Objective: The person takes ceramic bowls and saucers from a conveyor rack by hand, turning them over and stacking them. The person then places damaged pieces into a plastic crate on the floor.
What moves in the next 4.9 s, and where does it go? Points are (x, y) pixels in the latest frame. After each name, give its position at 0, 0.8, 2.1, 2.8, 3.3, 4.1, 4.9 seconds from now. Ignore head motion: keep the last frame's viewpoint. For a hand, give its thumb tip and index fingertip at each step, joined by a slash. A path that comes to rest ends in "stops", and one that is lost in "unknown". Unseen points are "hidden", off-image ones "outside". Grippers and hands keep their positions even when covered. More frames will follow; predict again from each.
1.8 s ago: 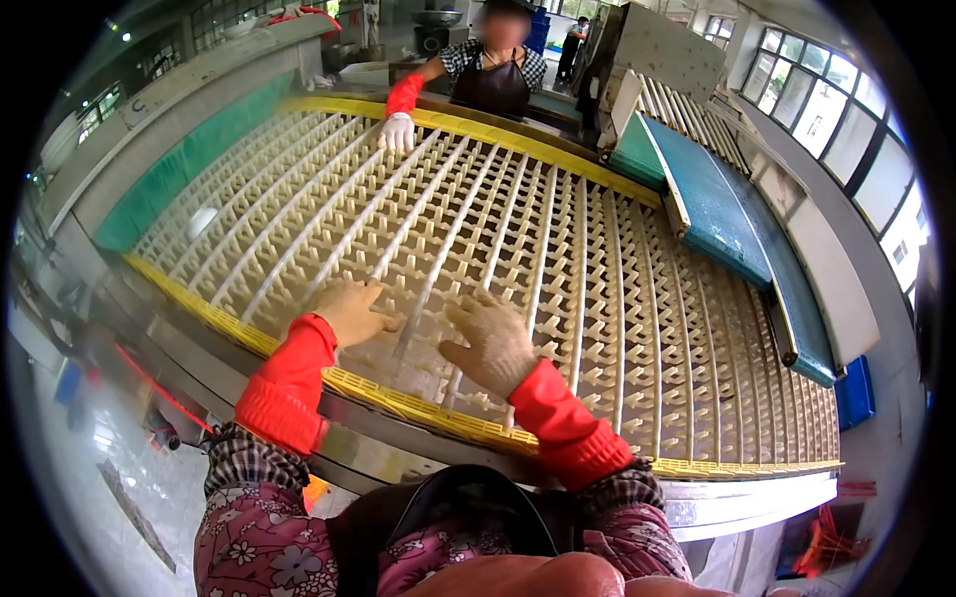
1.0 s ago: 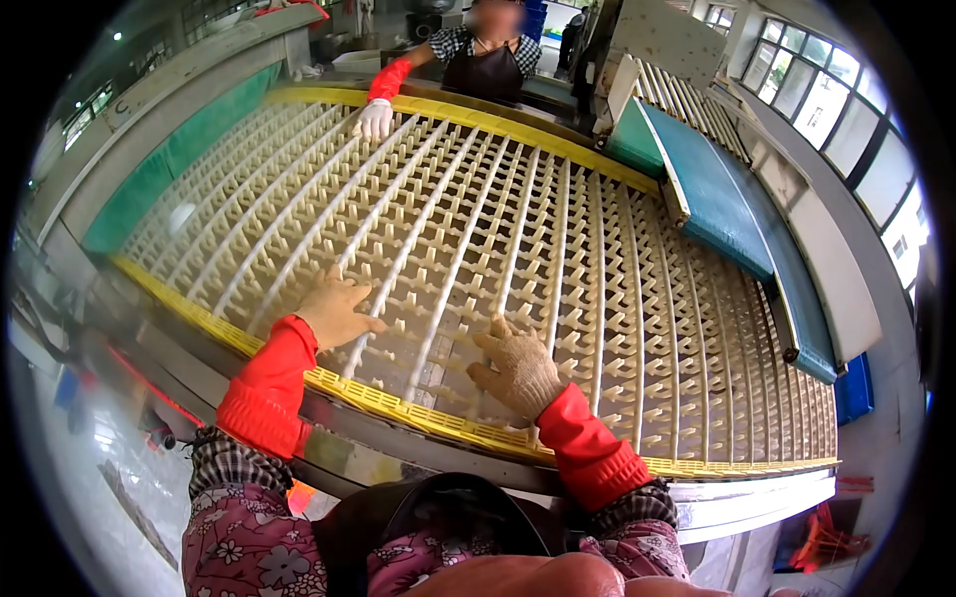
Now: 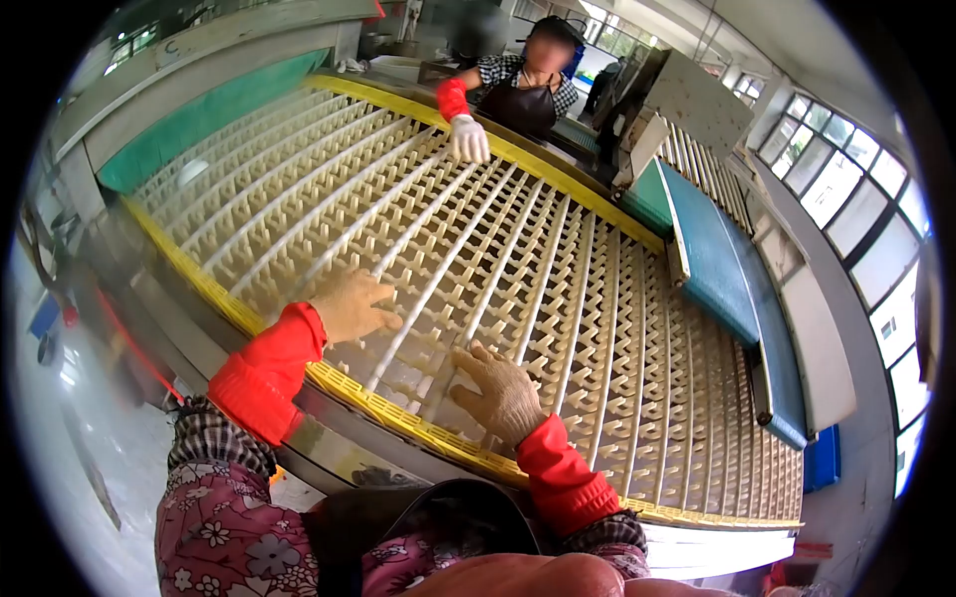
left hand: (397, 325)/(388, 300) (409, 347)/(397, 329) (442, 364)/(430, 324) (412, 331)/(405, 302) (436, 348)/(420, 316) (424, 355)/(414, 326) (420, 350)/(412, 325)
right hand: (457, 391)/(461, 353) (517, 379)/(532, 351) (545, 389)/(556, 381) (562, 382)/(569, 361) (563, 373)/(576, 364) (538, 381)/(547, 358) (520, 383)/(528, 354)

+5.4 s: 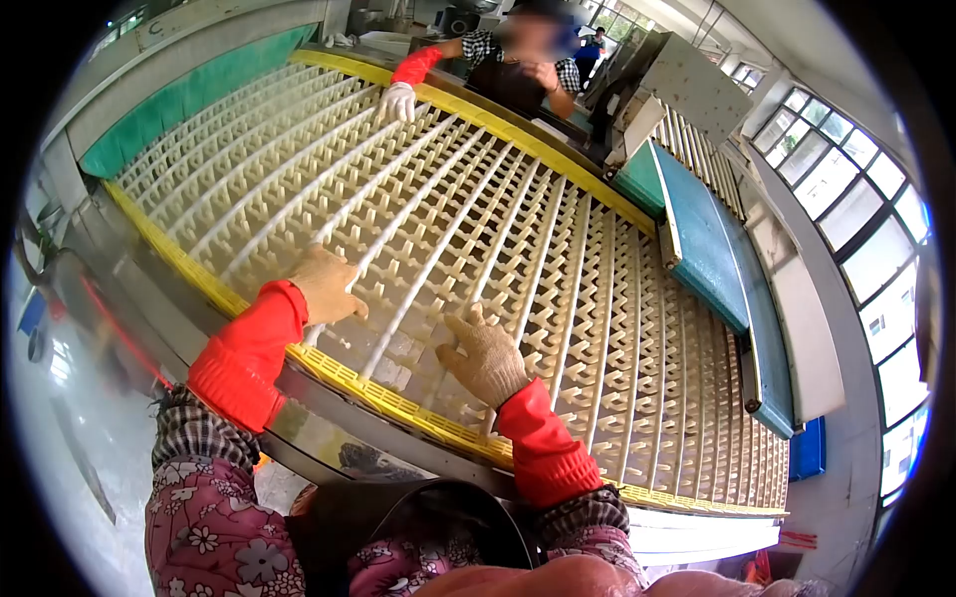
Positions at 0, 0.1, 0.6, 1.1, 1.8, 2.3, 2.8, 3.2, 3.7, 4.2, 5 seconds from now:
left hand: (365, 312)/(344, 285) (364, 310)/(342, 281) (373, 324)/(359, 279) (389, 359)/(395, 303) (397, 357)/(394, 307) (412, 356)/(406, 306) (417, 365)/(417, 318) (422, 367)/(413, 326) (429, 360)/(426, 320) (411, 351)/(414, 309) (410, 350)/(405, 310)
right hand: (443, 348)/(450, 319) (442, 353)/(448, 325) (527, 377)/(538, 349) (523, 417)/(537, 387) (518, 427)/(528, 392) (516, 434)/(526, 393) (511, 445)/(522, 399) (510, 454)/(517, 404) (505, 444)/(512, 394) (599, 429)/(626, 371) (510, 400)/(514, 375)

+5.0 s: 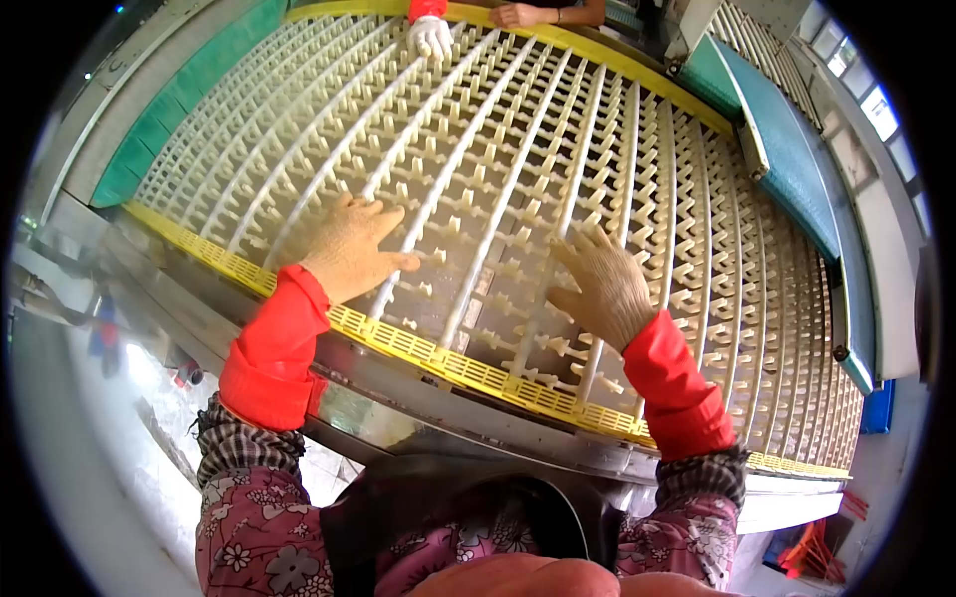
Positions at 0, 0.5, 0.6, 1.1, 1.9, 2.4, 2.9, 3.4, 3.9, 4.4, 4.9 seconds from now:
left hand: (414, 264)/(394, 217) (403, 252)/(381, 214) (401, 251)/(377, 215) (401, 249)/(379, 206) (409, 238)/(401, 197) (417, 240)/(413, 204) (449, 245)/(438, 205) (470, 253)/(459, 181) (487, 232)/(470, 157) (470, 254)/(448, 200) (547, 201)/(512, 126)
right hand: (556, 280)/(553, 246) (557, 280)/(564, 238) (554, 279)/(561, 237) (546, 281)/(558, 247) (513, 254)/(518, 213) (500, 252)/(504, 211) (508, 247)/(516, 207) (496, 243)/(504, 200) (545, 265)/(560, 200) (556, 257)/(557, 221) (587, 235)/(603, 170)

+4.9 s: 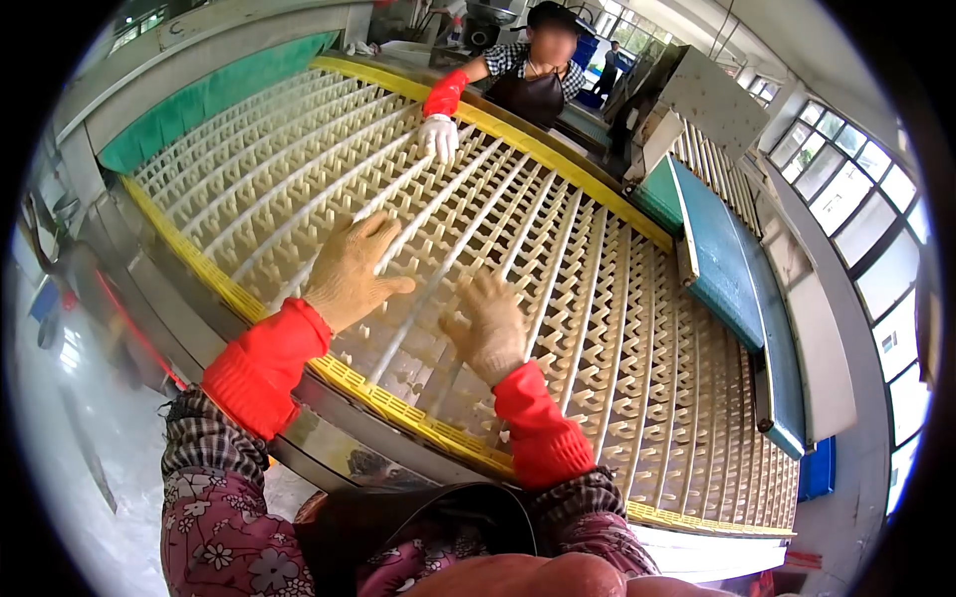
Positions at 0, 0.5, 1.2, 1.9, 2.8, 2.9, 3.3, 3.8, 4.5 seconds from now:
left hand: (412, 283)/(399, 228) (380, 318)/(378, 283) (414, 270)/(407, 209) (398, 297)/(389, 250) (411, 275)/(406, 223) (417, 266)/(404, 206) (394, 315)/(374, 290) (417, 274)/(409, 220) (385, 308)/(378, 289)
right hand: (447, 314)/(468, 267) (438, 318)/(455, 278) (404, 312)/(415, 284) (406, 306)/(416, 269) (404, 292)/(417, 262) (401, 288)/(413, 261) (415, 257)/(432, 226) (402, 272)/(409, 249) (415, 244)/(436, 215)

